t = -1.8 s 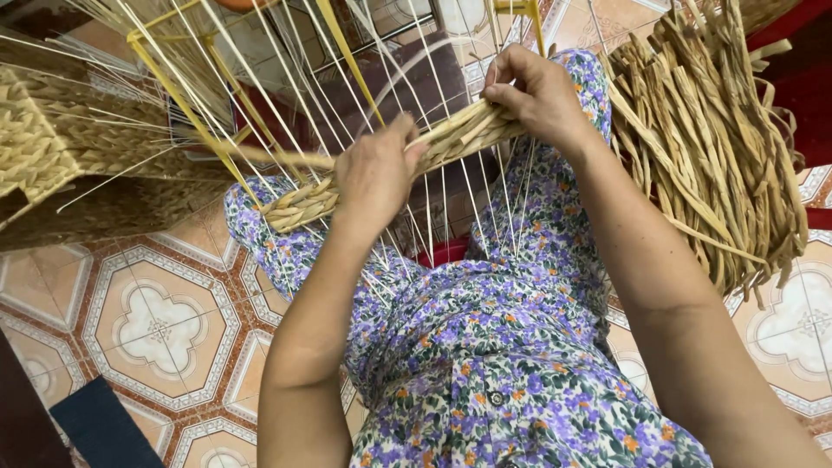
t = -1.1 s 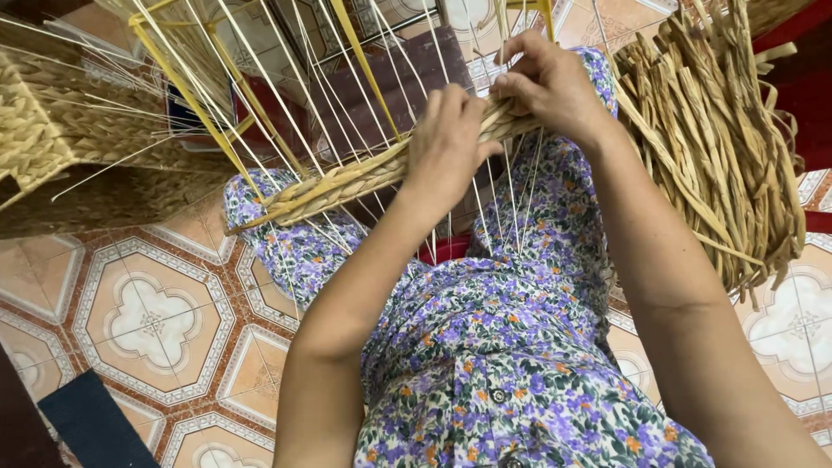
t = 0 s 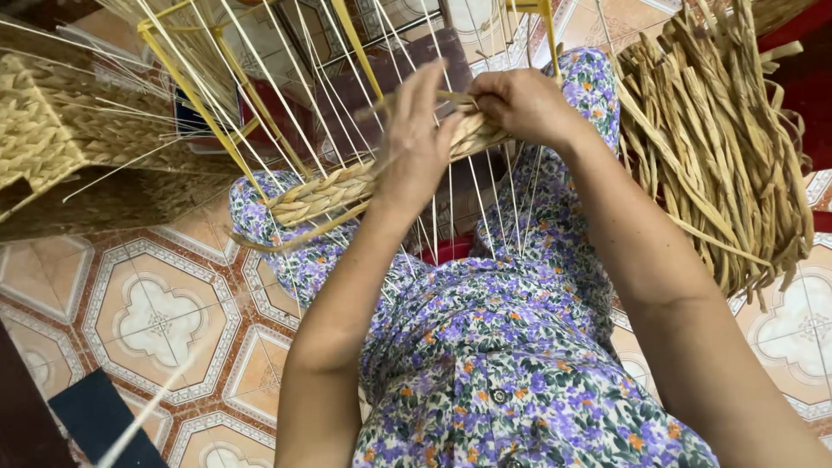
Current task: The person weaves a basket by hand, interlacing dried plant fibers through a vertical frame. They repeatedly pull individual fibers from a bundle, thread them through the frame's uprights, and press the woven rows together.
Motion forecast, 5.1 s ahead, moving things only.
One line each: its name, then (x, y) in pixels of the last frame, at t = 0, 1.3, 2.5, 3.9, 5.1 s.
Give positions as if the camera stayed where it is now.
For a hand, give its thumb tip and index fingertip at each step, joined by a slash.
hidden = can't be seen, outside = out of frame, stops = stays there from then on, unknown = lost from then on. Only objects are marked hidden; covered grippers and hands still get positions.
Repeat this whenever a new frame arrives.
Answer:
yellow basket frame with woven rows: (385, 137) (394, 134) (403, 138) (391, 132) (407, 126)
dried fiber strand: (318, 230) (312, 168) (255, 209) (255, 219) (355, 201)
left hand: (471, 111)/(465, 87) (451, 113)/(448, 102) (405, 149)/(392, 140) (449, 115)/(442, 105) (253, 265)/(244, 258)
right hand: (477, 103)/(472, 101) (468, 120)/(464, 106) (464, 102)/(464, 98) (446, 108)/(443, 109) (659, 112)/(668, 104)

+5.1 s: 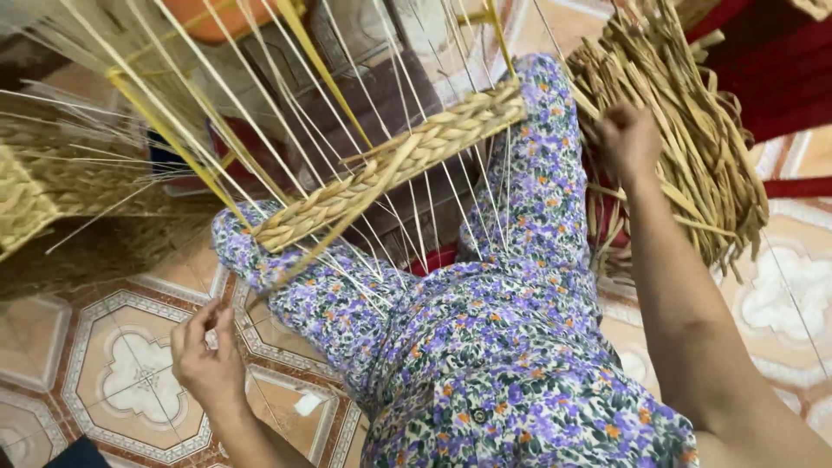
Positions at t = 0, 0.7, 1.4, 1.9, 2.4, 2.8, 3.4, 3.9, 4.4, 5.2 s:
dried fiber strand: (331, 234) (317, 259) (290, 287) (290, 287) (290, 287) (290, 287) (290, 287) (268, 251) (243, 173) (275, 269)
long dried fiber strand: (611, 124) (573, 158) (412, 250) (351, 243) (295, 238) (297, 229) (292, 228) (287, 233) (278, 248) (167, 158)
left hand: (234, 310)/(224, 304) (362, 244)/(358, 217) (307, 233)/(335, 226) unknown
right hand: (603, 120)/(610, 113) (576, 168)/(569, 162) (410, 252)/(399, 248) (519, 172)/(509, 172) (416, 131)/(415, 117) (444, 145)/(447, 143) (428, 158)/(430, 149) (405, 110)/(412, 111) (396, 139)/(400, 133) (398, 140)/(393, 146)

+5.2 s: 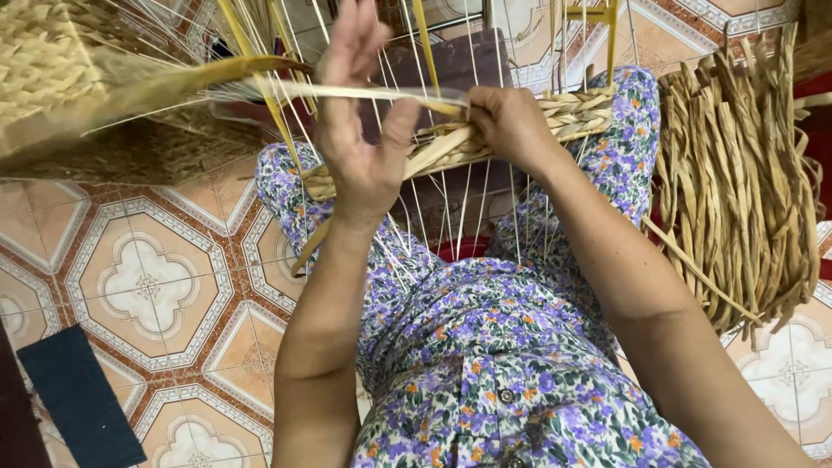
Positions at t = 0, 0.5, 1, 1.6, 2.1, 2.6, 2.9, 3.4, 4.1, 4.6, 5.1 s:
dried fiber strand: (338, 208) (321, 239) (321, 173) (318, 93) (322, 104) (325, 100) (318, 84) (322, 88) (473, 84) (475, 53) (477, 70)
long dried fiber strand: (247, 68) (320, 174) (308, 184) (319, 197) (321, 194) (322, 194) (323, 199) (318, 199) (329, 226) (325, 229) (317, 232)
left hand: (389, 90)/(350, 15) (431, 145)/(417, 119) (434, 136)/(427, 116) (436, 108)/(429, 101) (429, 93)/(437, 58) (437, 98)/(445, 93) (426, 97)/(430, 92) (422, 99)/(430, 93) (417, 118)/(411, 111) (385, 134)/(389, 130) (362, 171)/(364, 168)
right hand: (469, 111)/(462, 116) (470, 100)/(473, 99) (450, 130)/(446, 112) (453, 104)/(462, 90) (449, 95)/(455, 94) (453, 116)/(446, 111) (467, 110)/(460, 92) (414, 80)/(418, 53) (487, 73)/(488, 78) (577, 40)/(555, 36) (636, 50)/(622, 35)

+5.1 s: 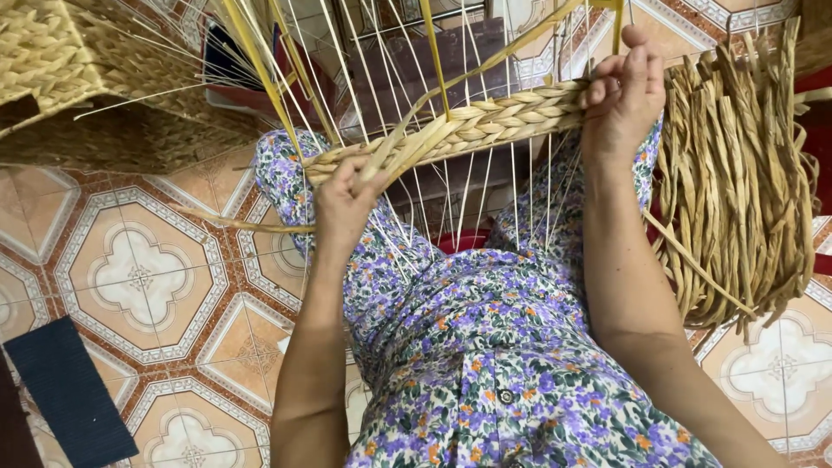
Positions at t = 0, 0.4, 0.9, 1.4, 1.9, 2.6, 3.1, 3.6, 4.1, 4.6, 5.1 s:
dried fiber strand: (481, 68) (396, 101) (353, 162) (344, 163) (309, 208) (319, 138) (288, 169) (289, 167) (334, 154) (341, 154) (333, 134)
long dried fiber strand: (318, 227) (340, 224) (366, 194) (355, 154) (330, 68) (306, 219) (306, 208) (296, 80) (289, 194) stops
left hand: (365, 166)/(367, 164) (264, 176)/(275, 177) (354, 193)/(334, 185) (382, 160)/(374, 149) (437, 91)/(445, 74) (379, 138)/(351, 113) (397, 157)/(404, 134) (411, 118)/(411, 125) (309, 56)/(341, 83) (423, 100)/(420, 76) (358, 93)/(386, 90)
right hand: (641, 50)/(627, 35) (621, 56)/(631, 36) (546, 71)/(537, 63) (443, 136)/(436, 109) (455, 112)/(452, 105) (443, 114)/(439, 112) (448, 90)/(448, 86) (431, 106)/(432, 99) (435, 100)/(433, 102) stops

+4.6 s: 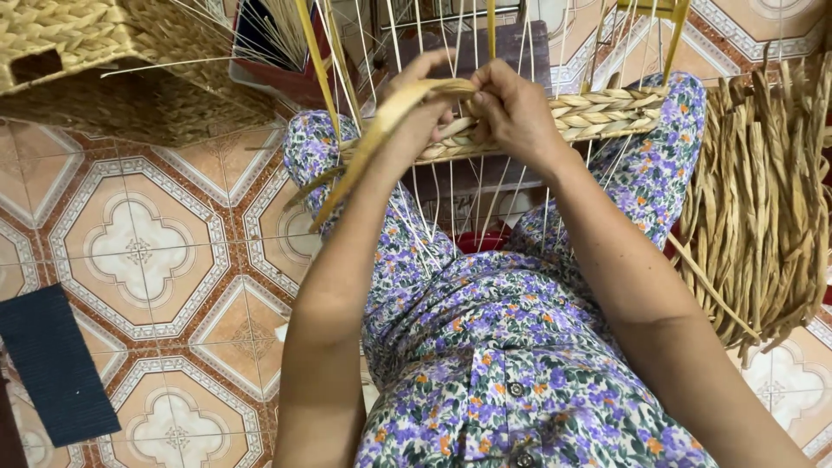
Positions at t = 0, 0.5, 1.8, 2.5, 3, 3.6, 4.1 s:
dried fiber strand: (370, 137) (367, 116) (333, 160) (321, 165) (322, 96) (318, 161) (334, 86)
long dried fiber strand: (331, 173) (331, 173) (326, 196) (352, 23) (365, 151) (318, 206) (215, 145)
left hand: (461, 89)/(458, 66) (405, 73)/(431, 74) (423, 160)/(430, 117) (427, 97)/(435, 101) (303, 65)/(324, 11) (412, 158)/(396, 136) (367, 121)/(347, 100)
right hand: (476, 93)/(473, 94) (472, 89)/(468, 94) (465, 84)/(468, 82) (453, 100)/(455, 96) (441, 106)/(437, 106) (445, 94)/(445, 90) (421, 120)/(425, 113)

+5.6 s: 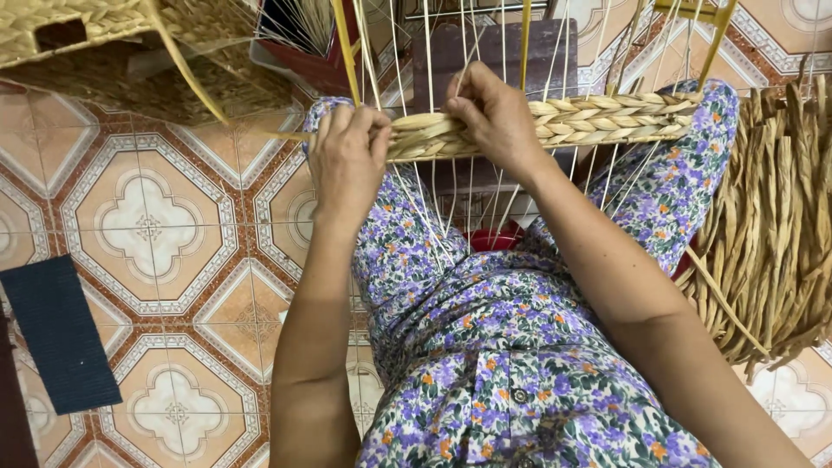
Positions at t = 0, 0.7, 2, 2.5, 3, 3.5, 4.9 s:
dried fiber strand: (312, 135) (333, 98) (297, 102) (295, 112) (336, 86) (322, 57) (299, 167)
long dried fiber strand: (195, 85) (207, 80) (231, 114) (235, 132) (290, 124) (373, 136) (285, 91)
left hand: (392, 129)/(382, 118) (358, 113)/(346, 93) (382, 127)/(369, 117) (376, 142)/(375, 122) (384, 107)/(392, 108) (348, 65)/(359, 65) (359, 147)/(350, 141)
right hand: (455, 97)/(456, 100) (430, 108)/(436, 111) (430, 110)/(426, 106) (425, 96)/(419, 93) (410, 103)/(415, 104) (412, 96)/(413, 101) (402, 101)/(395, 102)

